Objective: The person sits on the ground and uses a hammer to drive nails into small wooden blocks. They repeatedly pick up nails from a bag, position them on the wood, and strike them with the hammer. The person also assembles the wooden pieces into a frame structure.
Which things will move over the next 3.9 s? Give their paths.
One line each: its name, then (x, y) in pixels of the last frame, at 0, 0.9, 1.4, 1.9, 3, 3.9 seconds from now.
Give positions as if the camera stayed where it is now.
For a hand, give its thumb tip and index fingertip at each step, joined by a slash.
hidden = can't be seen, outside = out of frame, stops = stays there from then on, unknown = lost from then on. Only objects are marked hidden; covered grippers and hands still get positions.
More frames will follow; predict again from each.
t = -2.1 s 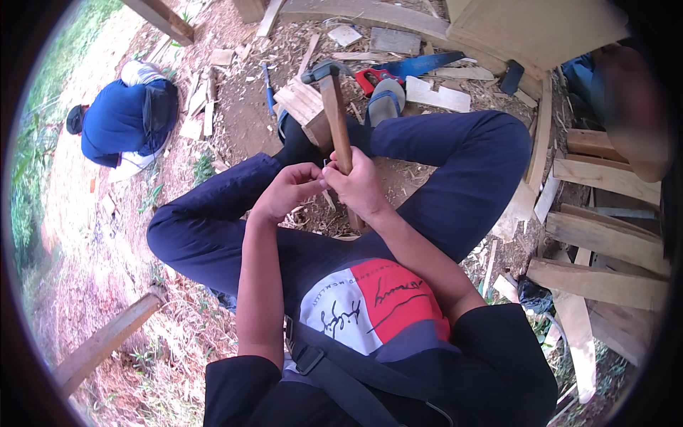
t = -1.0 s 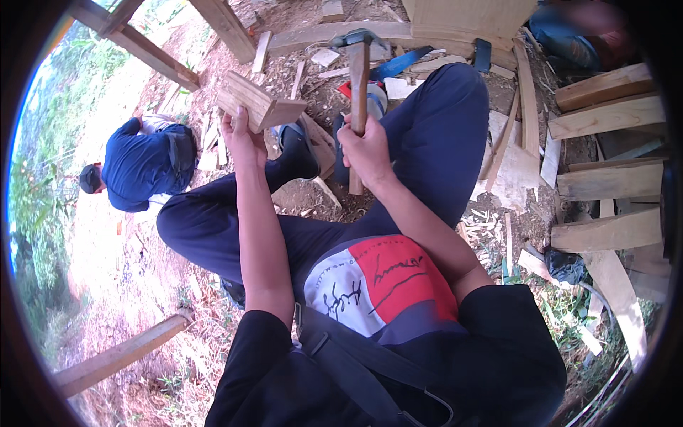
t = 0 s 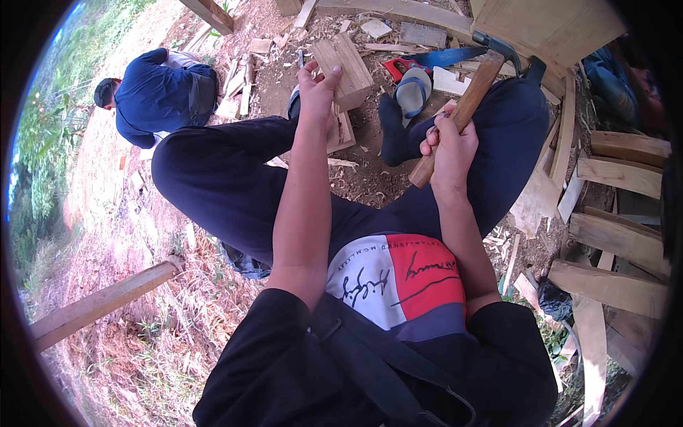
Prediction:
claw hammer with wooden handle: (465, 107) (486, 116) (474, 114) (471, 112) (436, 95) (438, 92)
L-shaped wooden block assembly: (343, 73) (373, 89) (385, 107) (396, 112) (395, 101) (395, 94)
small metal nail: hidden hidden hidden hidden (417, 125) (394, 97)
left hand: (336, 67)/(317, 63) (365, 87)/(356, 78) (381, 105)/(372, 97) (392, 110)/(388, 96) (383, 88)/(371, 82) (395, 96)/(394, 99)
right hand: (439, 116)/(444, 108) (455, 130)/(460, 121) (447, 131)/(450, 123) (445, 130)/(449, 123) (420, 112)/(422, 112) (428, 104)/(424, 114)

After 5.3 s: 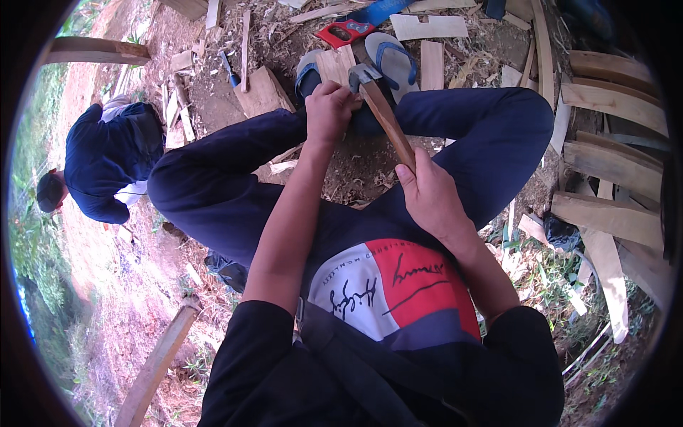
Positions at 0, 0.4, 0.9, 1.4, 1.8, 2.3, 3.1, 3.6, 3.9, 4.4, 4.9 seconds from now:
claw hammer with wooden handle: (388, 122) (384, 118) (388, 119) (410, 110) (404, 114) (384, 117) (382, 114) (400, 98) (397, 99) (396, 93) (384, 111)
left hand: (354, 96)/(350, 94) (357, 97)/(356, 94) (358, 97)/(354, 94) (354, 95)/(351, 86) (350, 92)/(349, 84) (359, 93)/(349, 86) (361, 93)/(349, 89) (362, 92)/(351, 87) (362, 90)/(352, 87) (346, 88)/(338, 73) (339, 57)/(344, 60)
right hand: (399, 164)/(409, 154) (396, 164)/(408, 149) (397, 163)/(410, 149) (410, 152)/(418, 143) (408, 155)/(415, 152) (388, 159)/(399, 151) (390, 157)/(403, 142) (395, 147)/(410, 131) (397, 148)/(413, 131) (400, 143)/(412, 126) (395, 152)/(408, 137)

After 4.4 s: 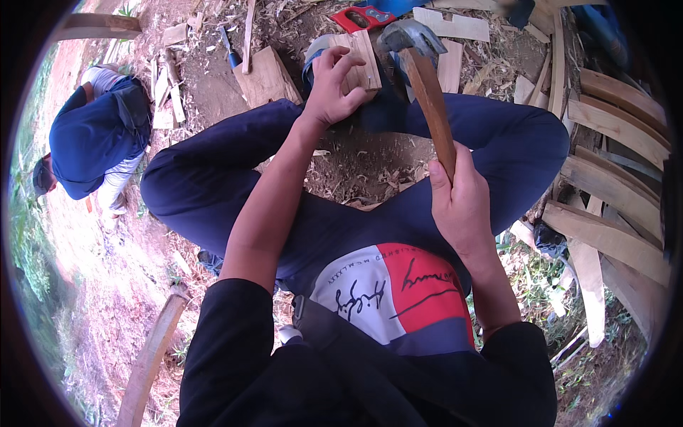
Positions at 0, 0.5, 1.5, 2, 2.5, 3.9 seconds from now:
claw hammer with wooden handle: (431, 107) (411, 120) (410, 113) (426, 100) (426, 119) (377, 55)
left hand: (364, 83)/(356, 65) (357, 47)/(360, 49) (364, 48)/(366, 51) (360, 48)/(361, 52) (360, 50)/(361, 54) (357, 54)/(355, 55)
right hand: (430, 162)/(441, 144) (420, 167)/(432, 151) (424, 157)/(437, 143) (430, 155)/(442, 140) (433, 157)/(444, 143) (377, 97)/(403, 78)

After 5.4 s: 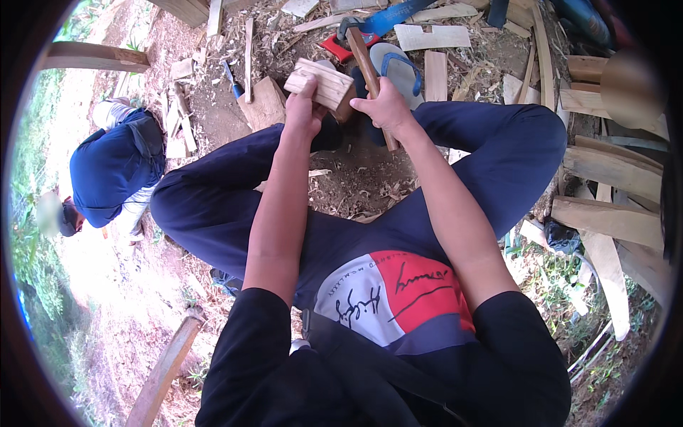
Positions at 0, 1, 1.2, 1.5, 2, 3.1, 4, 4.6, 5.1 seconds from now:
claw hammer with wooden handle: (368, 77) (294, 85) (285, 86) (260, 100) (260, 101) (277, 93) (282, 105) (279, 126) (280, 123)
L-shaped wooden block assembly: (323, 88) (236, 145) (230, 142) (235, 142) (241, 136) (241, 131) (247, 128) stops
left hand: (308, 76)/(312, 75) (216, 158)/(224, 143) (216, 156)/(224, 142) (227, 147)/(234, 142) (225, 155)/(210, 143) (240, 152)/(217, 121) (234, 150)/(229, 115) stops
right hand: (350, 100)/(370, 91) (278, 115)/(292, 106) (268, 119)/(283, 105) (248, 135)/(263, 121) (247, 144)/(262, 124) (267, 129)/(280, 115) (280, 139)/(289, 133) (300, 166)/(308, 145) (301, 163)/(310, 144)

